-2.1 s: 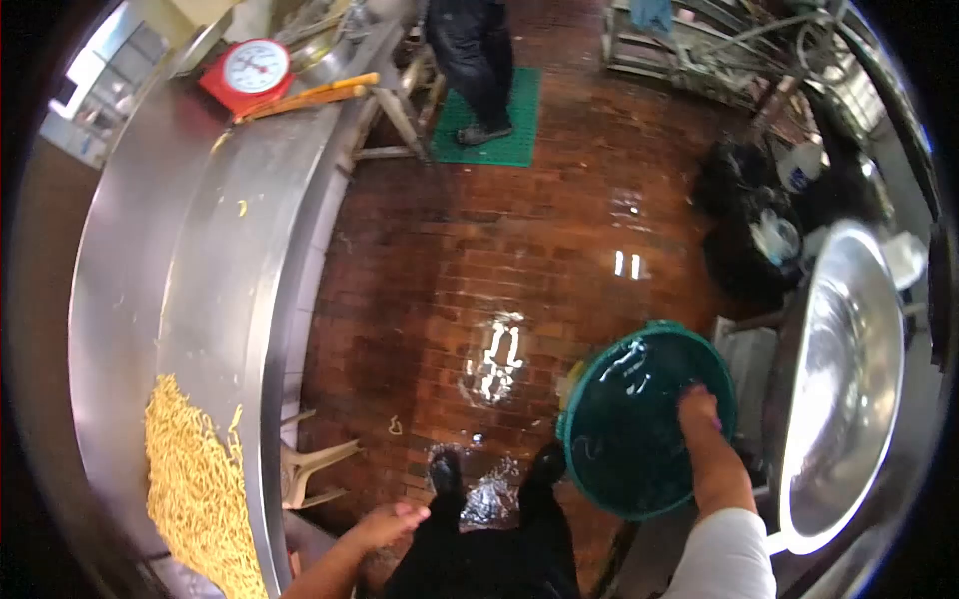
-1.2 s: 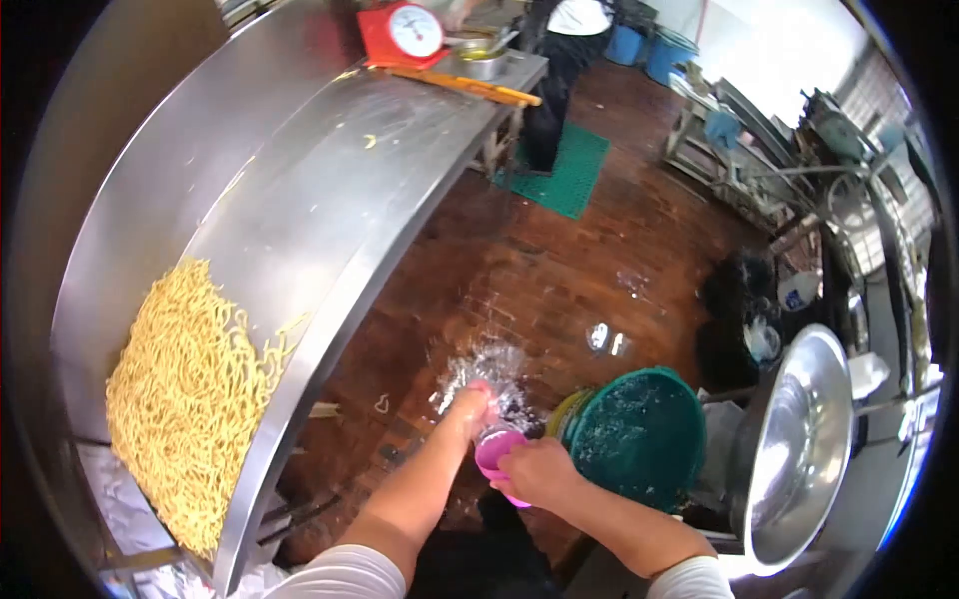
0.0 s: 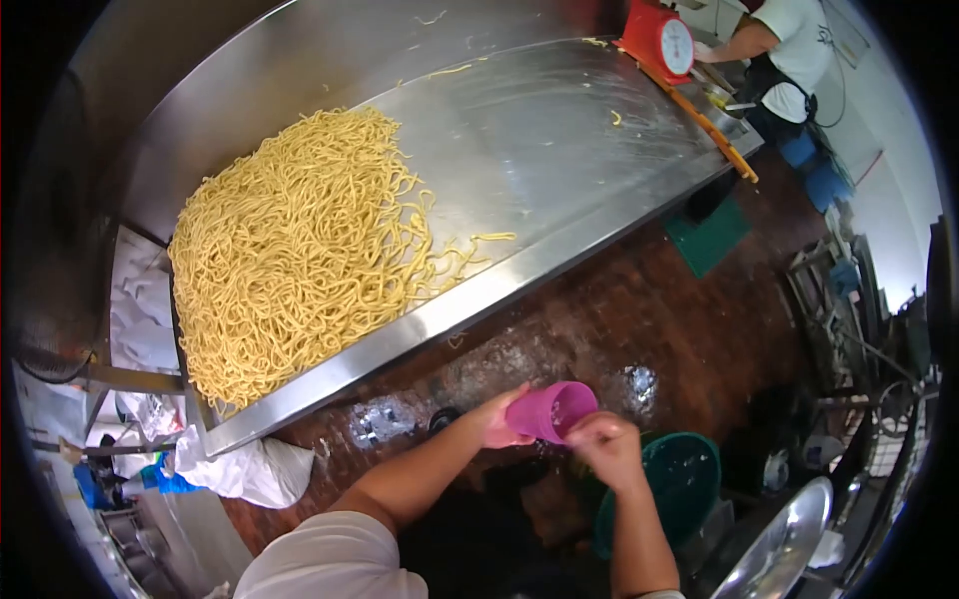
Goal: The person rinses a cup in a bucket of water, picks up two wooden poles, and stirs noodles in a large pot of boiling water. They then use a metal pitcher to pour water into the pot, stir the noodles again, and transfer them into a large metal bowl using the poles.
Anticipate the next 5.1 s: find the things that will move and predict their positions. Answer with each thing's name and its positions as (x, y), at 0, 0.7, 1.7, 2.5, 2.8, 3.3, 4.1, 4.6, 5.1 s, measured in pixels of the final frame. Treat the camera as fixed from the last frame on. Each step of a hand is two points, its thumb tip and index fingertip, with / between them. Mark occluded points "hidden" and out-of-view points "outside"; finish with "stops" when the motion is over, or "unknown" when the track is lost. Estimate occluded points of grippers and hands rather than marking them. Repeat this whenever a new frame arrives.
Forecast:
pink plastic cup: (551, 413) (575, 394) (644, 497) (578, 467) (559, 429) (573, 416) (639, 427) (628, 508) (646, 474)
left hand: (521, 378)/(548, 399) (566, 401)/(557, 346) (584, 446)/(569, 452) (573, 385)/(572, 379) (560, 382)/(568, 386) (566, 384)/(560, 371) (620, 403)/(605, 371) (599, 440)/(583, 433) (649, 392)/(645, 402)
right hand: (570, 434)/(578, 437) (572, 366)/(558, 360) (653, 497)/(650, 502) (559, 473)/(583, 466) (548, 453)/(574, 452) (606, 385)/(596, 388) (643, 439)/(627, 432) (635, 512)/(629, 511) (635, 471)/(642, 463)

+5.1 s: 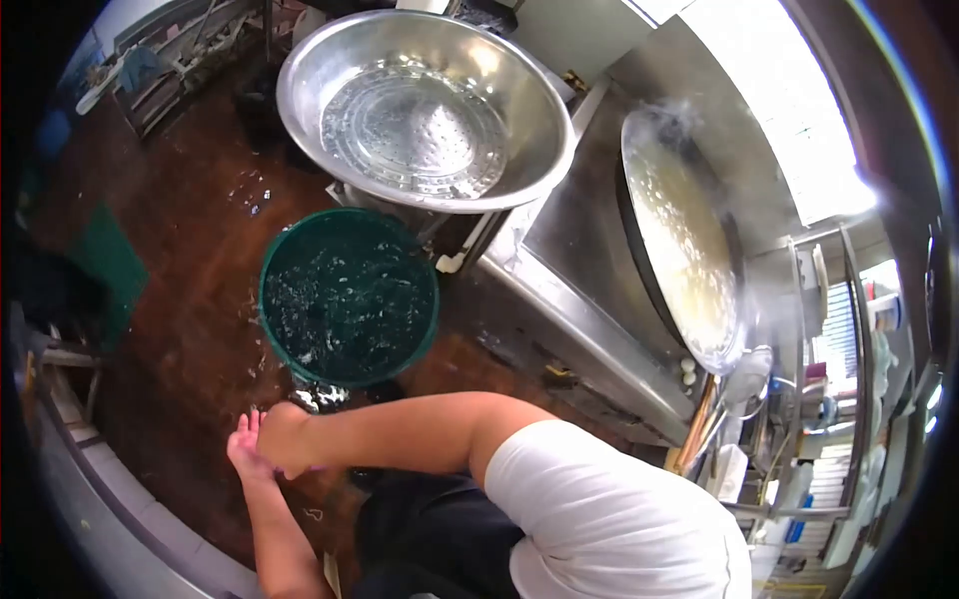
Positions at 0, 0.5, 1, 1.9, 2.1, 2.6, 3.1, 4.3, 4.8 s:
pink plastic cup: (297, 419) (207, 552) (189, 540) (371, 314) (404, 280) stops
long wooden pole: hidden hidden hidden (702, 416) (702, 416) (702, 416) (702, 416) (638, 441) (630, 389)
long wooden pole: hidden hidden hidden (710, 422) (710, 422) (710, 422) (709, 416) (732, 493) (789, 440)
left hand: (232, 421)/(245, 408) (227, 523)/(234, 501) (218, 528)/(172, 529) (346, 297)/(338, 322) (424, 327)/(403, 335) (513, 405)/(496, 404) (501, 467)/(486, 462) (638, 497)/(632, 486) (607, 466)/(594, 456)
right hand: (299, 469)/(291, 449) (252, 546)/(252, 530) (240, 443)/(236, 448) (568, 450)/(570, 451) (577, 476)/(580, 473) (686, 445)/(707, 439) (676, 443)/(696, 435) (679, 559)/(683, 547) (775, 527)/(779, 512)

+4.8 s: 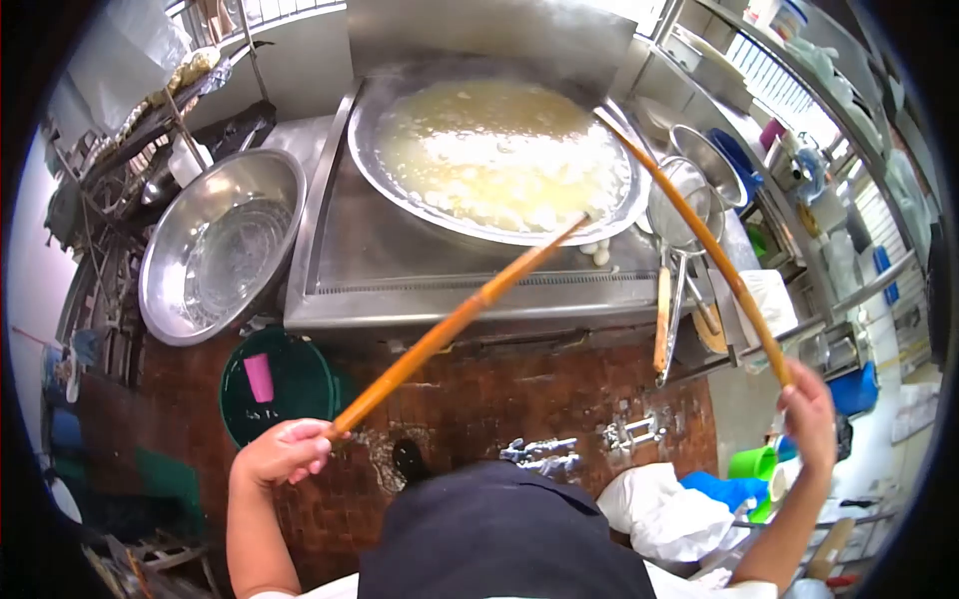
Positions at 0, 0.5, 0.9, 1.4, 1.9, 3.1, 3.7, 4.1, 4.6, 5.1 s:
long wooden pole: (427, 344) (318, 257) (277, 231) (335, 144) (429, 138) (411, 198) (332, 142) (413, 145) (446, 193) (407, 212)
long wooden pole: (716, 255) (547, 192) (512, 184) (544, 164) (670, 167) (597, 168) (530, 163) (637, 142) (585, 125) (648, 128)
left hand: (330, 445)/(341, 438) (248, 349)/(249, 344) (224, 305)/(227, 303) (337, 134)/(332, 139) (441, 118)/(437, 121) (408, 170)/(404, 169) (319, 133)/(315, 137) (422, 127)/(416, 131) (486, 158)/(482, 158) (432, 178)/(433, 173)
right hand: (783, 392)/(783, 361) (616, 195)/(609, 186) (531, 198)/(527, 197) (557, 177)/(555, 172) (753, 181)/(746, 179) (639, 177)/(633, 174) (535, 171)/(538, 167) (736, 155)/(730, 152) (607, 132)/(610, 142) (730, 131)/(722, 123)

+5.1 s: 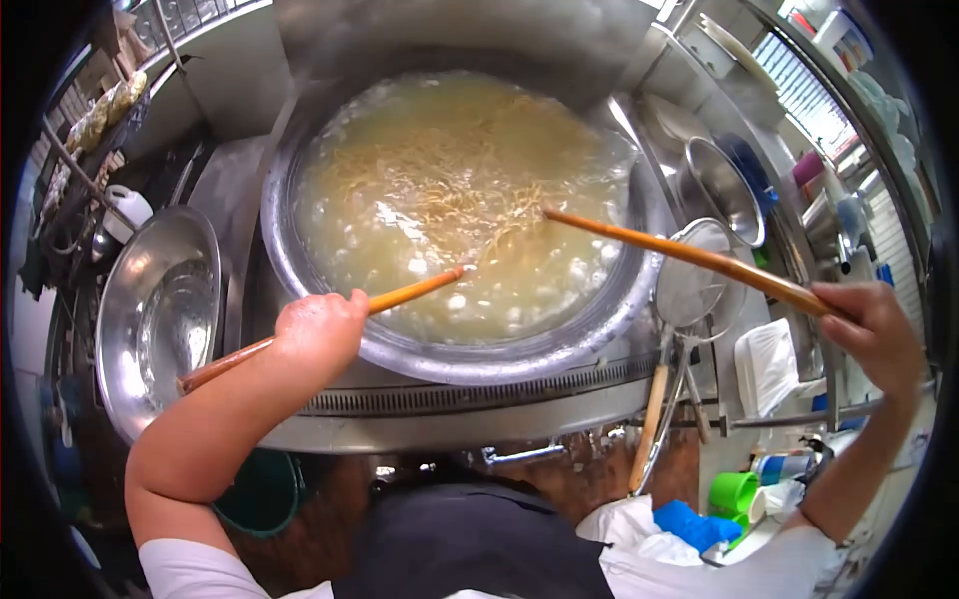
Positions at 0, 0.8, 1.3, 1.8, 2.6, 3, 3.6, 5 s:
long wooden pole: (337, 316) (340, 367) (304, 208) (383, 290) (238, 346) (215, 265) (372, 186) (254, 418)
long wooden pole: (689, 255) (539, 240) (641, 204) (611, 182) (546, 229) (509, 222) (674, 242) (306, 418)
left hand: (343, 324)/(346, 307) (317, 393)/(317, 375) (288, 228)/(287, 222) (418, 274)/(414, 267) (191, 413)/(201, 395) (200, 286)/(198, 285) (402, 172)/(399, 171) (265, 444)/(253, 420)
right hand: (819, 317)/(809, 281) (533, 243)/(535, 232) (728, 231)/(719, 219) (656, 188)/(654, 191) (629, 236)/(621, 220) (534, 242)/(534, 230) (744, 279)/(739, 266) (321, 522)/(329, 507)

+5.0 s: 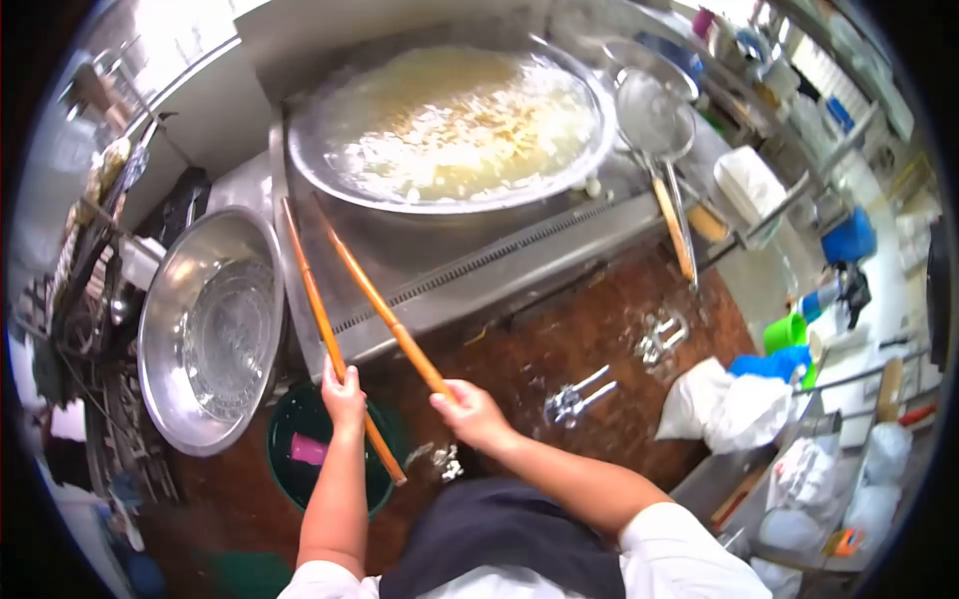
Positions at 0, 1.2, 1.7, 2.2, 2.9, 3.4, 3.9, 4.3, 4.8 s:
long wooden pole: (387, 314) hidden hidden (341, 317) stops
left hand: (351, 364)/(332, 350) (461, 262)/(440, 243) (458, 258)/(435, 240) (473, 288)/(459, 274) (504, 323)/(493, 305) (450, 443)/(441, 433) (481, 438)/(470, 440) (482, 429)/(472, 433) (464, 413)/(462, 419)
right hand: (436, 394)/(437, 384) (585, 446)/(580, 447) (587, 456)/(583, 456) (617, 459)/(613, 459) (607, 494)/(605, 499) (593, 303)/(593, 306) (581, 295)/(583, 296) (586, 294)/(586, 297) (675, 348)/(679, 359)

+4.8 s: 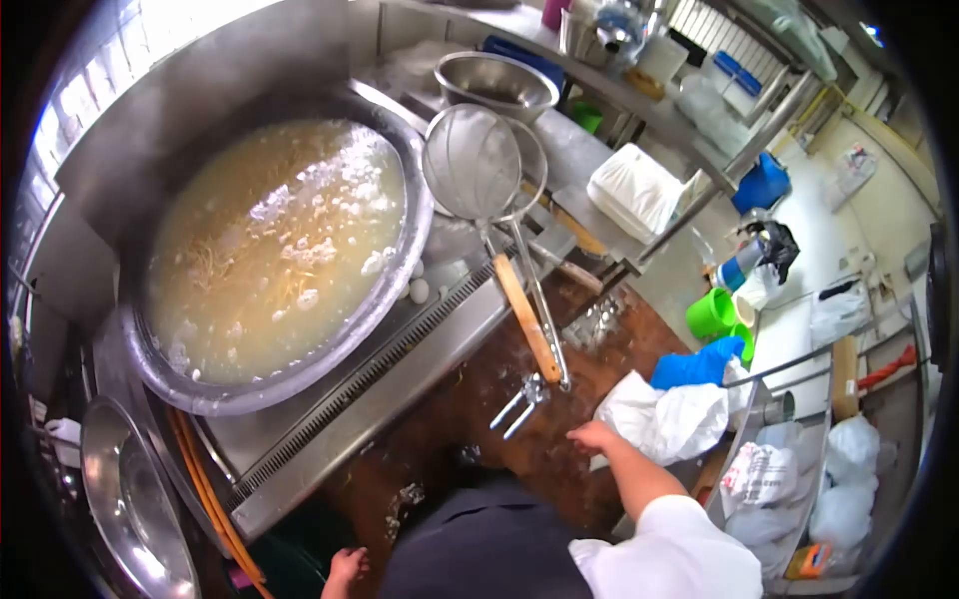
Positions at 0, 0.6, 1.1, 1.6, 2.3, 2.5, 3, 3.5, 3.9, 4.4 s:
metal pitcher with long handle: (584, 37) (584, 37) (584, 37) (585, 24) (598, 33) (599, 14) (218, 304) outside (272, 575) (295, 596)
left hand: (363, 546)/(364, 549) (394, 556)/(397, 562) (428, 549)/(431, 556) (445, 559)/(452, 567) (434, 526)/(435, 532) (452, 558)/(461, 568) (438, 593)/(441, 594) outside outside outside
right hand: (566, 432)/(572, 442) (667, 50)/(645, 69) (599, 16)/(576, 41) (599, 24)/(581, 26) (562, 5)/(558, 7) (585, 11)/(586, 11) (591, 361)/(477, 347) outside (321, 580)/(306, 571) (334, 597)/(330, 591)

